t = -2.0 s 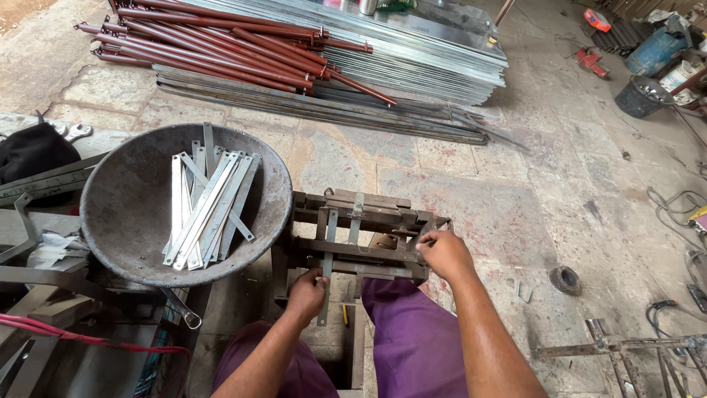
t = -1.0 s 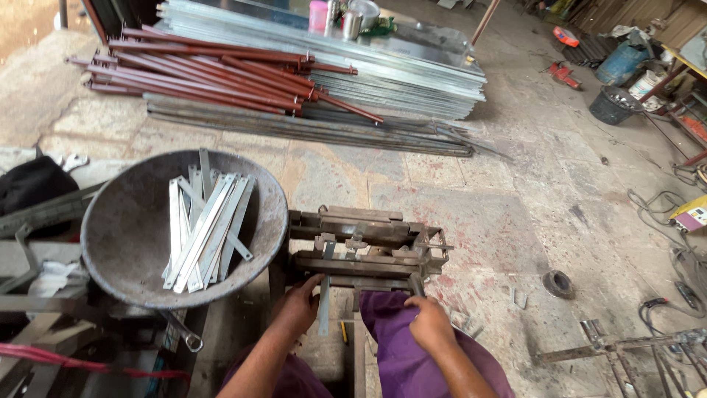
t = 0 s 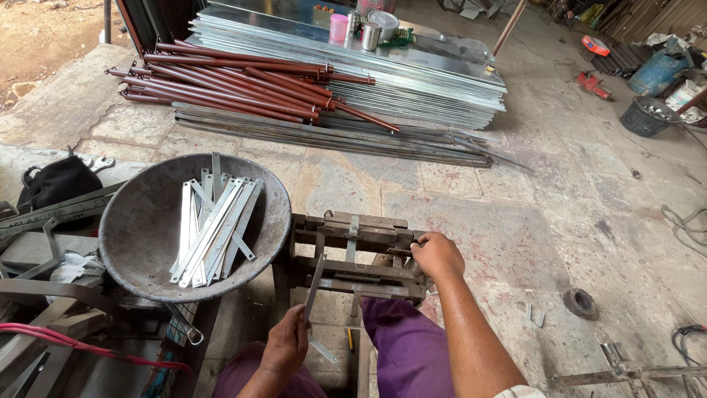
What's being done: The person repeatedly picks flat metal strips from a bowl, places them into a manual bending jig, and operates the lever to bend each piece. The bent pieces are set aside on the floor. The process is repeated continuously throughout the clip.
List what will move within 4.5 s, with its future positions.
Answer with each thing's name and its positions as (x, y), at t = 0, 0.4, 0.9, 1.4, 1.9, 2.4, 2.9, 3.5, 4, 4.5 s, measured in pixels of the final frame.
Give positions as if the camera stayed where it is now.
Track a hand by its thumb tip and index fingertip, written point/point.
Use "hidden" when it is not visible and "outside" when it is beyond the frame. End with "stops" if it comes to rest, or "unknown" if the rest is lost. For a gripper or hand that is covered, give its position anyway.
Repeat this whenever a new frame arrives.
bending jig lever: (416, 263) (418, 264) (417, 261) (416, 263) (417, 267) (419, 295) (419, 256) (416, 262) stops
flat metal strip: (309, 306) (318, 314) (328, 273) (328, 268) (327, 267) (328, 277) (335, 262) hidden hidden hidden
left hand: (305, 318)/(306, 307) (309, 327)/(316, 325) (319, 291)/(323, 292) (321, 291)/(323, 293) (320, 291)/(324, 294) (315, 297)/(310, 287) (334, 286)/(330, 281) (446, 350)/(462, 334) (235, 235)/(215, 220) (207, 236)/(208, 229)
right hand: (413, 246)/(419, 242) (415, 245)/(420, 243) (414, 244)/(419, 241) (414, 247)/(420, 246) (412, 277)/(417, 277) (411, 322)/(407, 314) (424, 242)/(425, 242) (412, 245)/(418, 246) stops

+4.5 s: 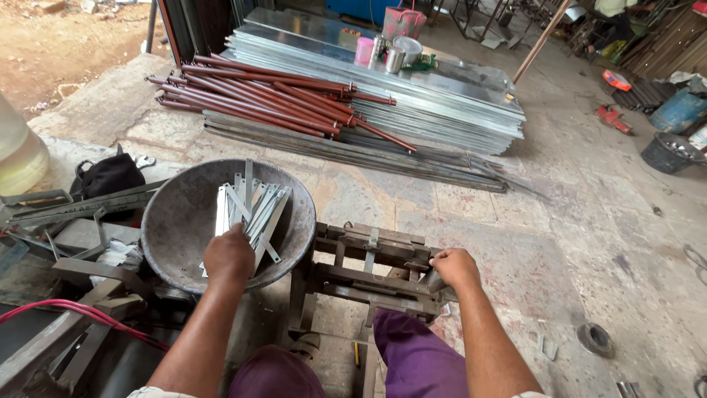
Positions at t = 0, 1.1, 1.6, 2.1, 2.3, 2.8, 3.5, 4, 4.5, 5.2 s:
bending jig lever: (434, 279) (439, 276) (438, 276) (439, 277) (439, 276) (437, 277) (439, 309) (438, 278) stops
flat metal strip: (247, 219) (343, 329) (336, 320) (343, 305) (344, 293) (344, 293) (345, 302) (345, 295) (347, 289) (389, 305)
left hand: (242, 236)/(243, 229) (345, 331)/(345, 338) (339, 323)/(341, 329) (342, 309)/(342, 311) (344, 300)/(344, 303) (344, 298)/(343, 300) (336, 311)/(339, 288) (345, 311)/(342, 301) (347, 310)/(345, 305) (371, 299)/(373, 279)
right hand: (432, 262)/(435, 264) (435, 258)/(439, 260) (435, 259)/(438, 260) (434, 260)/(437, 261) (435, 259)/(438, 260) (435, 259)/(435, 263) (437, 317)/(439, 309) (451, 263)/(448, 257) (453, 259)/(451, 257) (446, 256)/(445, 253)

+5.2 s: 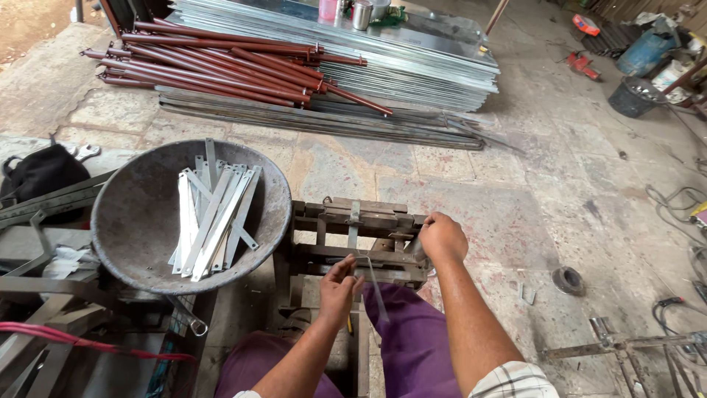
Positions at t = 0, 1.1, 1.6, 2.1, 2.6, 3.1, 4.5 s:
flat metal strip: (208, 221) (208, 221) (215, 227) (321, 315) (327, 282) (323, 273) (323, 267)
left hand: (355, 277)/(355, 257) (268, 224)/(258, 220) (227, 229)/(229, 228) (321, 328)/(325, 331) (326, 297)/(328, 290) (324, 285)/(327, 281) (328, 282)/(325, 277)

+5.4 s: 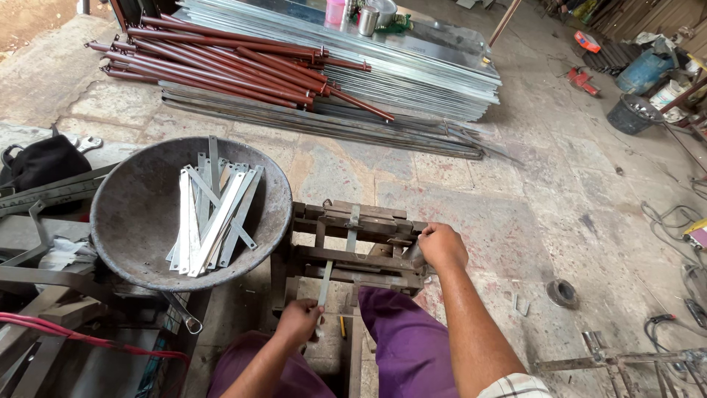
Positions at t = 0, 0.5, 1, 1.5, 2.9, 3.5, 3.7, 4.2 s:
bending jig lever: (415, 253) (416, 254) (416, 254) (416, 294) (414, 257) (415, 256) (416, 248) (419, 251)
flat metal strip: (324, 294) (326, 256) (327, 256) (326, 272) hidden hidden hidden hidden
flat metal strip: (217, 223) (217, 223) (217, 223) (217, 223) (217, 223) (216, 220) (286, 215) (324, 316)
left hand: (323, 306)/(324, 309) (321, 277)/(321, 278) (323, 276)/(325, 280) (312, 277)/(310, 278) (385, 313)/(393, 304) (224, 222)/(223, 220) (276, 253)/(283, 252) (322, 318)/(324, 319)
right hand: (422, 237)/(421, 238) (422, 237)/(424, 236) (421, 243)/(418, 247) (404, 318)/(403, 303) (414, 246)/(418, 242) (415, 239)/(420, 238) (416, 236)/(421, 235) (421, 236)/(424, 237)

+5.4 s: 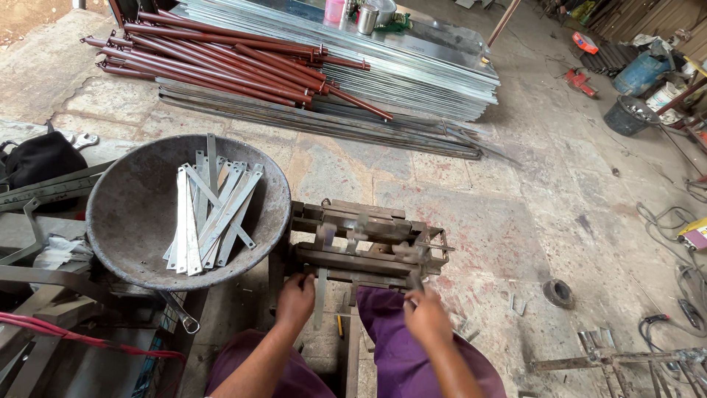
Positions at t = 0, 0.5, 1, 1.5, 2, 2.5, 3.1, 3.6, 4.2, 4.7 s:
bending jig lever: (416, 283) (415, 258) (411, 256) (411, 253) (412, 253) (412, 252) (415, 289) (415, 254) stops
flat metal strip: (321, 283) (320, 274) (281, 298) (321, 301) (321, 268) (322, 256) (323, 271) (330, 252) (398, 319) hidden
left hand: (311, 276)/(309, 277) (314, 292)/(319, 264) (287, 296)/(286, 283) (315, 316)/(318, 319) (314, 289)/(317, 290) (317, 275)/(319, 280) (309, 275)/(311, 280) (331, 275)/(326, 267) (382, 326)/(379, 325) (299, 250)/(290, 234)
right hand: (407, 304)/(408, 296) (415, 259)/(415, 258) (419, 240)/(421, 234) (420, 237)/(422, 232) (419, 235)/(421, 231) (418, 234)/(421, 231) (402, 315)/(403, 303) (422, 249)/(423, 243) (414, 241)/(418, 235) (415, 239)/(420, 233)

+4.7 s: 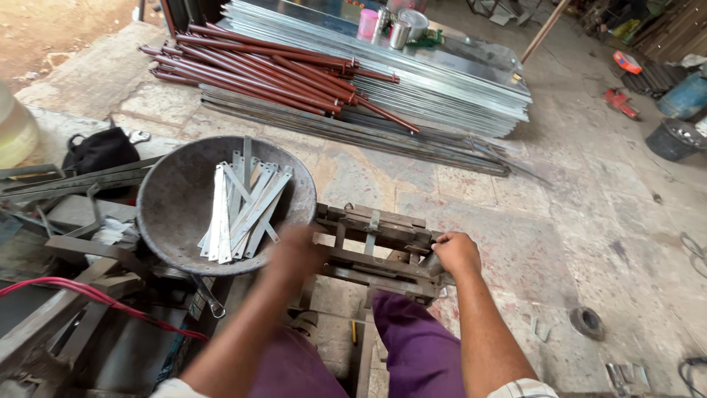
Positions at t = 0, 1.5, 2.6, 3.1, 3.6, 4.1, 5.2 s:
bending jig lever: (433, 263) (429, 261) (431, 305) (432, 261) stops
flat metal strip: hidden (340, 284) (340, 291) (344, 274) (317, 305) (334, 295) (345, 256)
left hand: (320, 249)/(312, 234) (336, 298)/(336, 290) (330, 295)/(337, 273) (345, 282)/(342, 269) (317, 309)/(321, 303) (326, 310)/(332, 312) (340, 271)/(340, 277)
right hand: (434, 247)/(439, 242) (434, 244)/(438, 242) (418, 328)/(413, 322) (441, 248)/(439, 240) stops

